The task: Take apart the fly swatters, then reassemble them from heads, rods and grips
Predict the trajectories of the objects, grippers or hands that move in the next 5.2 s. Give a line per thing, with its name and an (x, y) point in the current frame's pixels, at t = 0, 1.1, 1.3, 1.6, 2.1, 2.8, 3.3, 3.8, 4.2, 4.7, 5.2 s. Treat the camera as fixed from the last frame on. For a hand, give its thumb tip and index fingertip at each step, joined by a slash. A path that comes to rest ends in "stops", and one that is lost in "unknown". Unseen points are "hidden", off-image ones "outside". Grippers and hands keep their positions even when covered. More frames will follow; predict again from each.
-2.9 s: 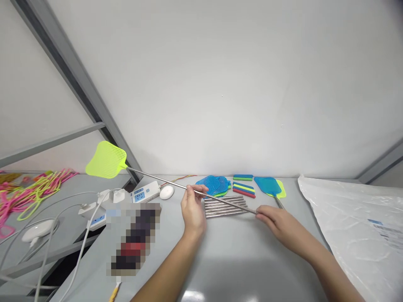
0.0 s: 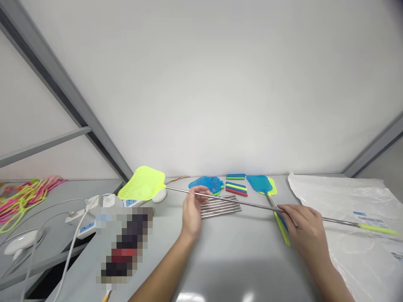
yellow telescopic fly swatter: (255, 206) (251, 205) (255, 204) (256, 206) (261, 206) (262, 206) (260, 206) (260, 211) (258, 222) (228, 208) (229, 211)
left hand: (193, 191)/(206, 190) (156, 188)/(168, 186) (166, 187)/(175, 188) (172, 188)/(180, 188) (167, 185)/(152, 185) (166, 186)/(171, 181) (157, 187)/(174, 180) (183, 187)/(196, 184) (201, 194)/(214, 191) (169, 185)/(181, 182) (176, 188)/(190, 185)
right hand: (283, 212)/(279, 208) (267, 209)/(263, 204) (272, 209)/(266, 204) (274, 208)/(272, 207) (275, 210)/(270, 205) (277, 210)/(273, 207) (278, 210)/(275, 208) (262, 214)/(258, 210) (247, 219)/(242, 216) (229, 210)/(230, 209) (230, 213)/(237, 218)

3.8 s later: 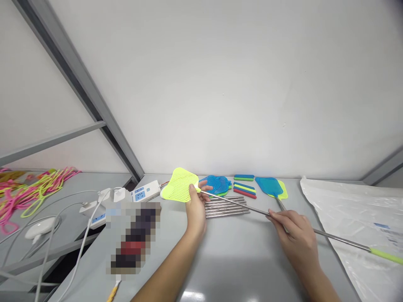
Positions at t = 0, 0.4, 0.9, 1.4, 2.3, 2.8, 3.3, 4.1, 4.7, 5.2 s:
yellow telescopic fly swatter: (272, 215) (270, 226) (239, 209) (239, 212) (212, 200) (216, 202) (216, 200) (219, 198) (218, 196) (218, 194)
left hand: (192, 184)/(205, 182) (210, 193)/(223, 191) (178, 182)/(190, 180) (185, 185)/(198, 182) (175, 184)/(190, 183) (198, 188)/(213, 189) unknown
right hand: (274, 217)/(270, 214) (257, 221)/(252, 218) (239, 211)/(240, 210) (240, 215)/(247, 220) (241, 218)/(251, 226) (235, 218)/(240, 225) (235, 220)/(235, 221) (240, 210)/(236, 224) (235, 217)/(227, 210) (234, 216)/(228, 211)

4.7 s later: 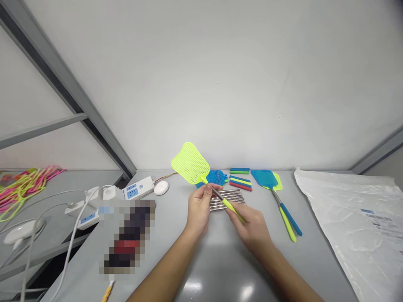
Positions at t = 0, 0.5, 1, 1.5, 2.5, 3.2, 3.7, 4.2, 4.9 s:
yellow telescopic fly swatter: (214, 190) (214, 188) (219, 189) (219, 191) (285, 193) (277, 196) (279, 196) (274, 195) (278, 197)
left hand: (210, 185)/(217, 187) (207, 184)/(211, 184) (221, 190)/(226, 189) (227, 194)/(229, 197) (284, 203)/(282, 201) (283, 223)/(281, 208) (285, 224)/(281, 208) (284, 224)/(288, 212) (281, 224)/(283, 210)
right hand: (231, 211)/(224, 205) (231, 210)/(224, 205) (235, 210)/(228, 205) (239, 213)/(234, 203) (300, 205)/(296, 211) (285, 212)/(288, 206) (285, 211)/(288, 204) (283, 210)/(281, 204) (283, 207)/(279, 199)

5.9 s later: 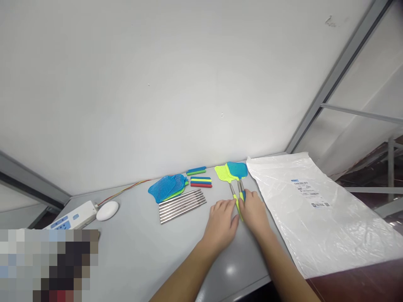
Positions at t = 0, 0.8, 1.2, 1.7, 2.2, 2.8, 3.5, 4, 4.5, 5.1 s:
blue telescopic fly swatter: (242, 186) (235, 190) stops
steel telescopic rod: (183, 213) (183, 213) (183, 213) (188, 223) (198, 209) (217, 193) (222, 188) (228, 185) (196, 217) (156, 221)
blue mesh swatter head: (167, 187) (167, 187) (167, 187) (167, 187) (171, 188) (152, 177) (185, 205) (200, 235) (173, 240) (171, 250)
left hand: (237, 217)/(240, 202) (214, 213)/(219, 205) (159, 211)/(161, 206) (176, 195)/(167, 184) (170, 195)/(167, 186) (149, 191)/(160, 177) (175, 219)/(184, 206) (204, 250)/(209, 240) (192, 249)/(189, 230) (155, 186)/(166, 193)
right hand: (242, 198)/(244, 191) (229, 201)/(229, 193) (195, 214)/(194, 212) (194, 220)/(195, 218) (195, 215)/(199, 207) (213, 192)/(205, 198) (217, 186)/(210, 190) (220, 183)/(215, 189) (198, 215)/(192, 217) (201, 174)/(200, 175)

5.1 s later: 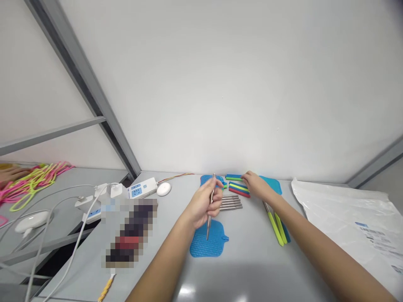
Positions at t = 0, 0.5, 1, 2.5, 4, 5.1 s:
steel telescopic rod: (211, 206) (218, 185) (225, 178) (191, 194) (190, 273) (219, 255)
blue handle grip: (235, 176) (235, 176) (239, 174) (237, 181) (258, 261) (257, 268)
left hand: (216, 178)/(221, 187) (229, 172)/(229, 174) (235, 175)/(232, 174) (209, 189)/(207, 187) (220, 269)/(224, 256) (239, 263)/(242, 252)
right hand: (243, 179)/(240, 180) (250, 175)/(247, 175) (247, 177)/(244, 175) (243, 183)/(243, 183) (269, 266)/(270, 280) (264, 270)/(260, 269)

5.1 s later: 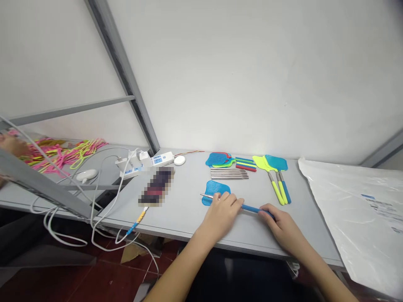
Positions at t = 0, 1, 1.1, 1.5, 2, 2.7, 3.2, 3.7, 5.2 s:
steel telescopic rod: (224, 201) (236, 198) (237, 199) (235, 201) (235, 200) (233, 196) (236, 197) (237, 198) (240, 202)
blue handle grip: (255, 211) (261, 207) (261, 207) (260, 208) (259, 208) (250, 200) (252, 201) (253, 204) (255, 207)
left hand: (240, 207)/(243, 202) (222, 191)/(223, 200) (223, 193)/(223, 204) (226, 197)/(224, 208) (228, 197)/(226, 207) (216, 188)/(216, 200) (219, 187)/(217, 200) (220, 187)/(217, 200) (222, 187)/(220, 203)
right hand: (260, 213)/(258, 215) (267, 207)/(265, 214) (268, 207)/(266, 214) (265, 208)/(263, 213) (264, 209)/(263, 215) (267, 204)/(264, 205) (271, 205)/(271, 215) (271, 205)/(275, 218) (269, 209)/(279, 224)

